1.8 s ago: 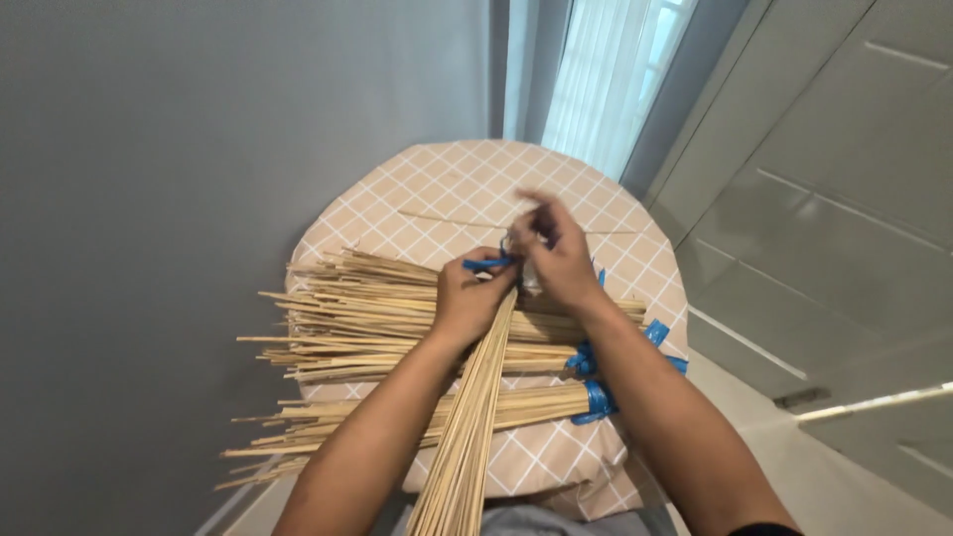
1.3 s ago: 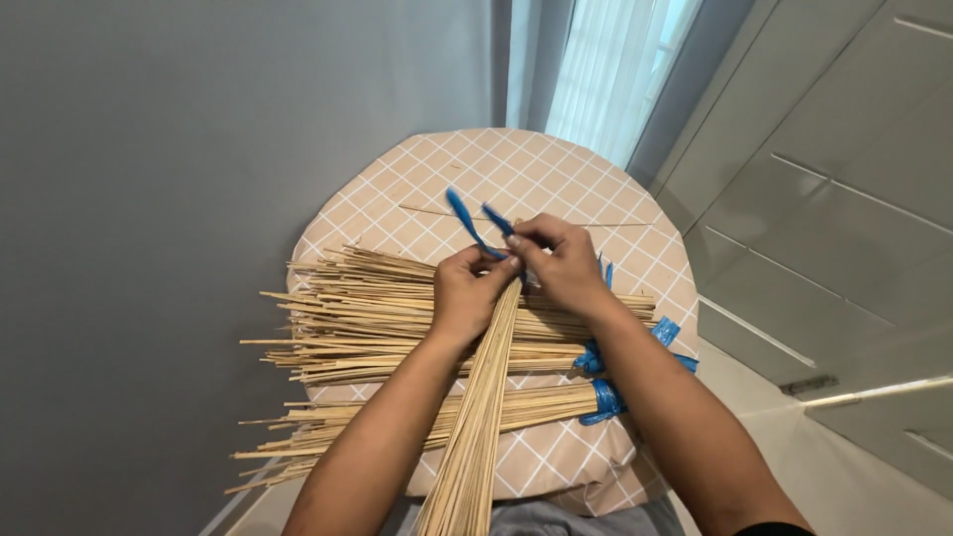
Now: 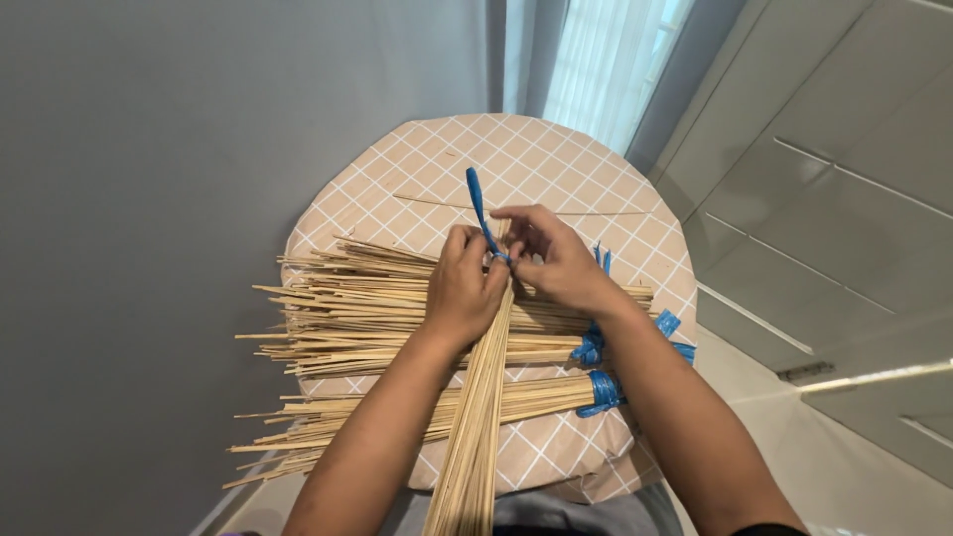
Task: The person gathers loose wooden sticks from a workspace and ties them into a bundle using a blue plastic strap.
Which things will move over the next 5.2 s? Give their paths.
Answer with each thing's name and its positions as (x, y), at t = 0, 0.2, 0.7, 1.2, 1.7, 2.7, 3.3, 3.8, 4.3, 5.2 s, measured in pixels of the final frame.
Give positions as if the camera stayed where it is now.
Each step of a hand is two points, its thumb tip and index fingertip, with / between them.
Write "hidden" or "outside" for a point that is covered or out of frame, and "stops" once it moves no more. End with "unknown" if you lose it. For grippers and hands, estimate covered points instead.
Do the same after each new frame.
left hand: (500, 263)/(497, 256) (499, 261)/(498, 260) (487, 245)/(494, 259) (487, 242)/(492, 255) (480, 237)/(482, 249) (484, 240)/(482, 246) (477, 240)/(472, 251) (470, 237)/(465, 250) (479, 229)/(473, 236) (479, 227)/(479, 210)
right hand: (515, 268)/(497, 212) (512, 263)/(509, 245) (506, 260)/(505, 259) (496, 261)/(513, 258) (499, 248)/(500, 243) (516, 240)/(506, 228) (523, 257)/(517, 260) (518, 274)/(514, 284) (510, 256)/(515, 262) (495, 232)/(499, 217)

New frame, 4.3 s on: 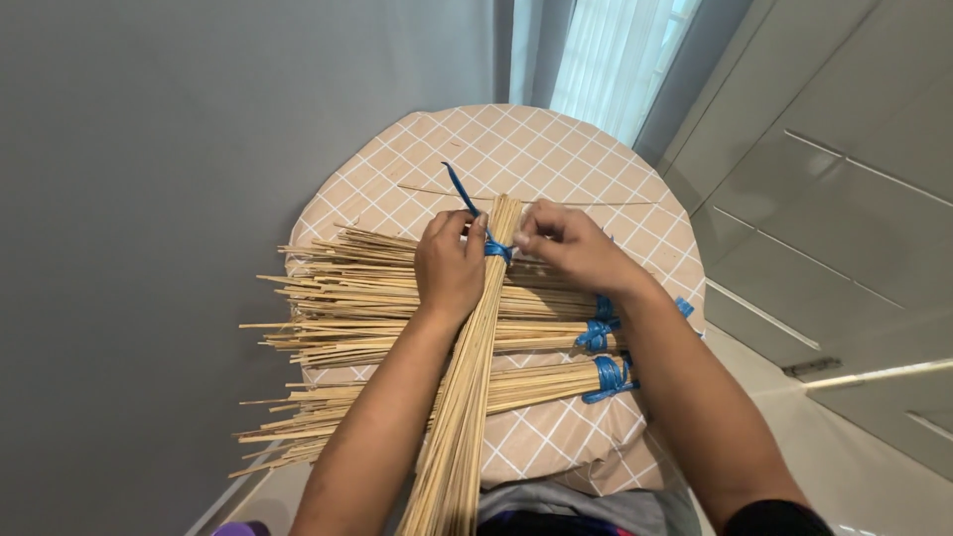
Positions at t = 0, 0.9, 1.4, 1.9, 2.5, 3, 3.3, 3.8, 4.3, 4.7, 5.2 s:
bundle of wooden sticks: (468, 372) (469, 366) (472, 367) (475, 367) (480, 365) (474, 362) (473, 364) (470, 370) (465, 365) (467, 361) (592, 251)
blue plastic strap: (496, 249) (490, 230) (500, 225) (506, 233) (488, 224) (485, 227) (483, 235) (480, 242) (477, 239) (488, 215) (747, 131)
left hand: (482, 218)/(475, 225) (482, 215)/(481, 198) (503, 229)/(496, 208) (508, 231)/(508, 218) (491, 225)/(480, 243) (485, 225)/(488, 245) (465, 217)/(465, 235) (462, 216)/(453, 229) (457, 207)/(454, 227) (390, 186)/(398, 183) (337, 122)/(400, 113)
right hand: (513, 244)/(518, 251) (498, 220)/(502, 205) (499, 227)/(500, 219) (506, 210)/(502, 228) (505, 240)/(506, 196) (494, 241)/(498, 233) (504, 237)/(509, 238) (512, 256)/(513, 261) (506, 260)/(500, 240) (486, 267)/(476, 251) (691, 191)/(692, 157)

